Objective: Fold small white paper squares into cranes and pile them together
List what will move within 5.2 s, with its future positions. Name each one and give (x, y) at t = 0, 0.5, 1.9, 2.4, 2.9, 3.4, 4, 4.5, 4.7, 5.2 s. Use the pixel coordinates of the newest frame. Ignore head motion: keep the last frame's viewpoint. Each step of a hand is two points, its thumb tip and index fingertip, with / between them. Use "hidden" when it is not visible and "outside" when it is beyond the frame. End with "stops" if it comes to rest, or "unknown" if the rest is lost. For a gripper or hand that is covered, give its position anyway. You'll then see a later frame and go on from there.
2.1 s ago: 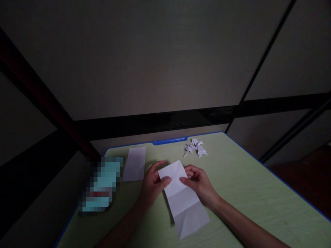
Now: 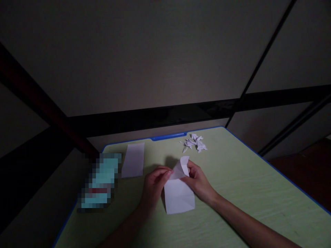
creased white paper sheet: (179, 189) (183, 198) (185, 196) (183, 199) (183, 196) (182, 193) (182, 197) (179, 196) (177, 197) (174, 197)
left hand: (171, 173)/(174, 174) (173, 176)/(173, 181) (178, 177)/(176, 184) (175, 178)/(176, 185) (175, 178)/(177, 182) (174, 176)/(176, 179) (178, 180)/(174, 185) (176, 179)/(175, 184) (174, 179)/(175, 185) (172, 180)/(174, 174)
right hand: (176, 177)/(177, 170) (177, 181)/(173, 169) (181, 169)/(182, 174) (177, 182)/(178, 176) (178, 175)/(179, 175) (180, 178)/(178, 171) (175, 179)/(177, 177) (174, 178)/(178, 176) (178, 178)/(175, 170) (179, 177)/(175, 176)

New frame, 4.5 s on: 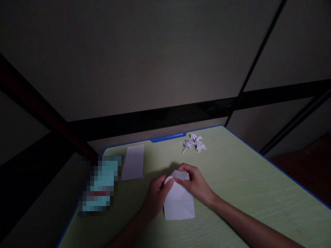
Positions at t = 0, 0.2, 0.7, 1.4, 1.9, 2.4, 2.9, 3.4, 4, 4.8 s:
creased white paper sheet: (179, 197) (176, 199) (174, 198) (176, 199) (182, 195) (184, 201) (185, 201) (184, 199) (181, 195) (184, 198)
left hand: (175, 180)/(174, 185) (174, 180)/(175, 186) (171, 181)/(174, 175) (172, 178)/(170, 188) (172, 179)/(173, 185) (175, 180)/(176, 187) (174, 177)/(168, 190) (175, 177)/(172, 189) stops
right hand: (174, 179)/(177, 177) (177, 179)/(174, 171) (178, 178)/(174, 177) (180, 179)/(177, 184) (179, 175)/(176, 169) (178, 180)/(177, 179) (180, 175)/(180, 177) (181, 176)/(178, 175) (176, 185)/(174, 169) (177, 186)/(175, 174)

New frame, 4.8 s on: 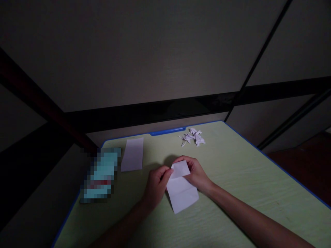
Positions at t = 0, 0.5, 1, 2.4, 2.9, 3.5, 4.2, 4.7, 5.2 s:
left hand: (172, 170)/(170, 180) (174, 171)/(172, 181) (172, 170)/(173, 175) (170, 168)/(172, 166) (170, 168)/(173, 165) (172, 172)/(175, 164) (171, 174)/(176, 171) (169, 175)/(176, 175) (172, 175)/(178, 177)
right hand: (176, 177)/(174, 165) (177, 175)/(173, 165) (177, 171)/(176, 166) (178, 177)/(168, 166) (179, 178)/(170, 169) (179, 172)/(180, 170) (183, 172)/(181, 171) (185, 173)/(181, 170) (180, 171)/(180, 174)

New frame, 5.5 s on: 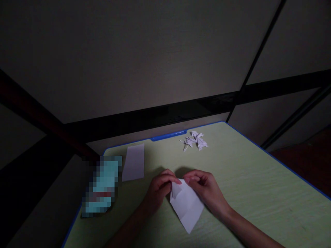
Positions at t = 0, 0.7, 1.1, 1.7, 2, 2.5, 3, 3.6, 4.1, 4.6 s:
creased white paper sheet: (187, 205) (188, 208) (189, 210) (188, 209) (186, 207) (184, 203) (185, 203) (186, 205) (187, 207) (184, 198)
left hand: (174, 184)/(182, 185) (177, 187)/(184, 189) (177, 186)/(183, 186) (181, 186)/(181, 186) (179, 184)/(179, 178) (177, 178)/(176, 183) (176, 179)/(175, 185) (177, 180)/(176, 187) (179, 182)/(177, 188) (177, 178)/(175, 190)
right hand: (184, 179)/(184, 182) (183, 183)/(184, 181) (184, 183)/(186, 179) (183, 182)/(184, 180) (183, 180)/(183, 180) (182, 179)/(182, 181) (181, 181)/(181, 183) (180, 182)/(182, 188) (181, 183)/(186, 191) (183, 176)/(188, 185)

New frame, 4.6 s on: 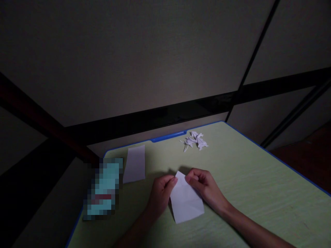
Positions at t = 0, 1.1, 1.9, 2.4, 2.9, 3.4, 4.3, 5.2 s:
creased white paper sheet: (186, 198) (174, 166) (158, 163) (162, 150) (157, 150) (160, 147) (163, 146) (163, 152)
left hand: (178, 179)/(177, 191) (173, 175)/(172, 172) (154, 160)/(154, 160) (159, 147)/(159, 150) (149, 145)/(154, 145) (154, 146)/(159, 148) (160, 150)/(160, 154) (155, 148)/(159, 150)
right hand: (184, 177)/(189, 185) (176, 155)/(182, 146) (158, 158)/(156, 159) (162, 150)/(162, 145) (158, 147)/(158, 151) (163, 144)/(162, 149) (164, 145)/(166, 142) (163, 146)/(164, 150)

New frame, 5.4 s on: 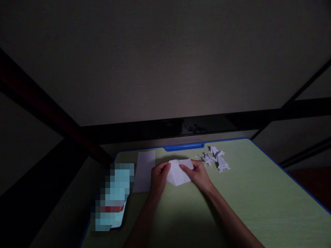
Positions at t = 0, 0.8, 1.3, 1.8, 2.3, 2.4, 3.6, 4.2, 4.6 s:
creased white paper sheet: (179, 172) (176, 175) (174, 175) (172, 175) (177, 177) (177, 178) (178, 180) (172, 173) (178, 168)
left hand: (171, 164)/(173, 166) (168, 164)/(171, 169) (168, 163)/(169, 170) (170, 163)/(169, 169) (174, 165)/(172, 171) (174, 166)/(173, 171) (175, 167)/(174, 172) (168, 162)/(166, 165) (168, 161)/(171, 162)
right hand: (180, 166)/(181, 171) (184, 176)/(171, 169) (181, 179)/(169, 170) (178, 182)/(170, 169) (178, 169)/(181, 177) (177, 170)/(181, 177) (176, 171)/(180, 179) (176, 182)/(173, 164) (182, 161)/(182, 169)

